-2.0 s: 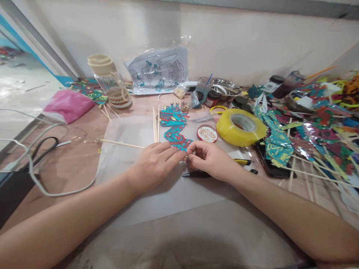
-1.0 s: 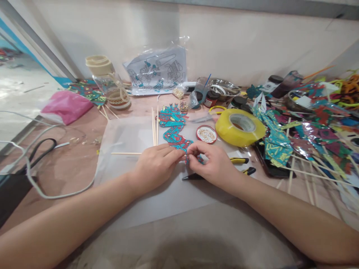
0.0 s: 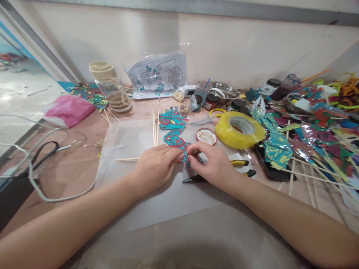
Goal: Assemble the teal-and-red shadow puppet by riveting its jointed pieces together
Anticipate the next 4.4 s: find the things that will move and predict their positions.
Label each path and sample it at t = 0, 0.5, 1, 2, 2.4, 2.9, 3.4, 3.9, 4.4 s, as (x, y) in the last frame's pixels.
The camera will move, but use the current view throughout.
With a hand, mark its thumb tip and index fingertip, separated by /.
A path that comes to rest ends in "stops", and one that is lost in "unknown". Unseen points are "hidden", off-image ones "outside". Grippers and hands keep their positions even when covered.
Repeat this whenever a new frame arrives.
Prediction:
pointed bamboo stick: (135, 158) (136, 160) (134, 156) (137, 157) (139, 153) (141, 153) (146, 152) (148, 149) (139, 146)
left hand: (181, 158)/(180, 158) (181, 158)/(181, 160) (179, 160)/(183, 158) (183, 160)/(180, 160) (181, 161)/(181, 162) (179, 166)/(179, 166) (179, 170)/(179, 170) (181, 169)/(177, 167) (174, 159)/(176, 159)

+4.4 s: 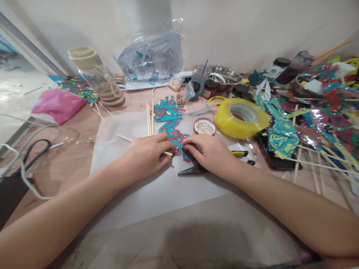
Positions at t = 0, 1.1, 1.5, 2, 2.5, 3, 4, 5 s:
pointed bamboo stick: (131, 140) (135, 149) (134, 153) (138, 157) (138, 157) (138, 159) (138, 148) (143, 153)
left hand: (170, 152)/(172, 152) (170, 171)/(174, 176) (171, 172)/(175, 176) (167, 178)/(172, 180) (167, 178)/(175, 182) (172, 180)/(174, 181) (168, 168)/(175, 171) (175, 168)/(175, 168)
right hand: (187, 146)/(182, 146) (185, 165)/(185, 167) (185, 159)/(180, 158) (185, 159)/(180, 157) (185, 159)/(180, 158) (185, 159)/(180, 158) (184, 159)/(181, 159) (184, 159)/(185, 161)

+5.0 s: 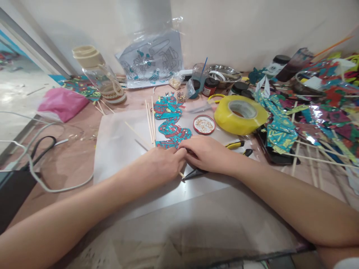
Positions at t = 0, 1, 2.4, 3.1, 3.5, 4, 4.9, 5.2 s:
pointed bamboo stick: (145, 148) (138, 137) (139, 138) stops
left hand: (175, 162)/(175, 162) (179, 150)/(181, 147) (179, 151)/(179, 149) (178, 151)/(181, 148) (179, 149)/(180, 148) (179, 151)/(180, 151) stops
right hand: (184, 154)/(185, 156) (179, 146)/(178, 153) (182, 152)/(181, 149) (181, 152)/(184, 149) (183, 149)/(181, 154) (186, 153)/(185, 155) (190, 152)/(189, 156) (190, 153)/(189, 157)

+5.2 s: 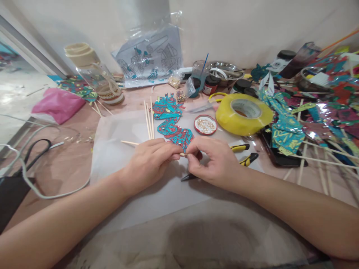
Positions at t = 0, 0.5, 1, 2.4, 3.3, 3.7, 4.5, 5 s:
pointed bamboo stick: (136, 144) (135, 145) (133, 148) (124, 151) (125, 151) (124, 148) (126, 154) (124, 148)
left hand: (180, 155)/(180, 156) (180, 154)/(181, 154) (181, 154)/(180, 155) (173, 151)/(178, 148) (175, 154)/(177, 154) (175, 153)/(175, 152) (179, 153)/(176, 154) (176, 156)/(178, 152)
right hand: (191, 157)/(190, 162) (190, 156)/(189, 161) (190, 156)/(189, 159) (187, 146)/(188, 154) (188, 154)/(188, 154) (186, 151)/(186, 154) (188, 153)/(187, 155) (187, 155)/(187, 155)

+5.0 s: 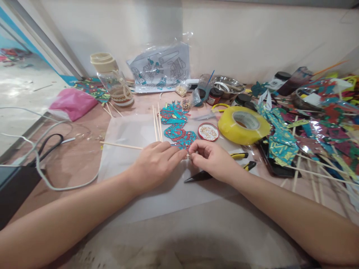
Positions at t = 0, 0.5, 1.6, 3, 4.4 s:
pointed bamboo stick: (136, 147) (138, 150) (137, 147) (137, 149) (143, 150)
left hand: (183, 158)/(184, 155) (186, 154)/(182, 154) (185, 154)/(183, 152) (183, 152)/(183, 151) (185, 163)/(186, 164)
right hand: (191, 159)/(192, 158) (193, 153)/(192, 154) (192, 150)/(190, 154) (192, 149)/(191, 153) (196, 141)/(195, 142)

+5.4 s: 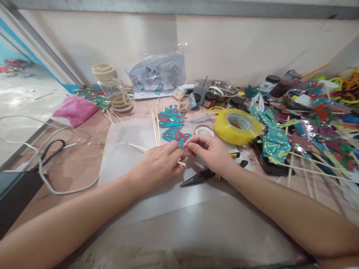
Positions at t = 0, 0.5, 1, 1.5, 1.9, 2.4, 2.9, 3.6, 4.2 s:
left hand: (181, 160)/(181, 159) (179, 152)/(180, 150) (181, 155)/(181, 151) (180, 153)/(182, 150) (178, 155)/(179, 154) (179, 158)/(180, 157) stops
right hand: (187, 145)/(185, 147) (183, 150)/(183, 152) (183, 151)/(183, 154) (183, 151)/(182, 154) (186, 151)/(183, 157) (187, 158)/(184, 164) (190, 157)/(188, 164) (188, 158)/(186, 164) (188, 157)/(184, 158)

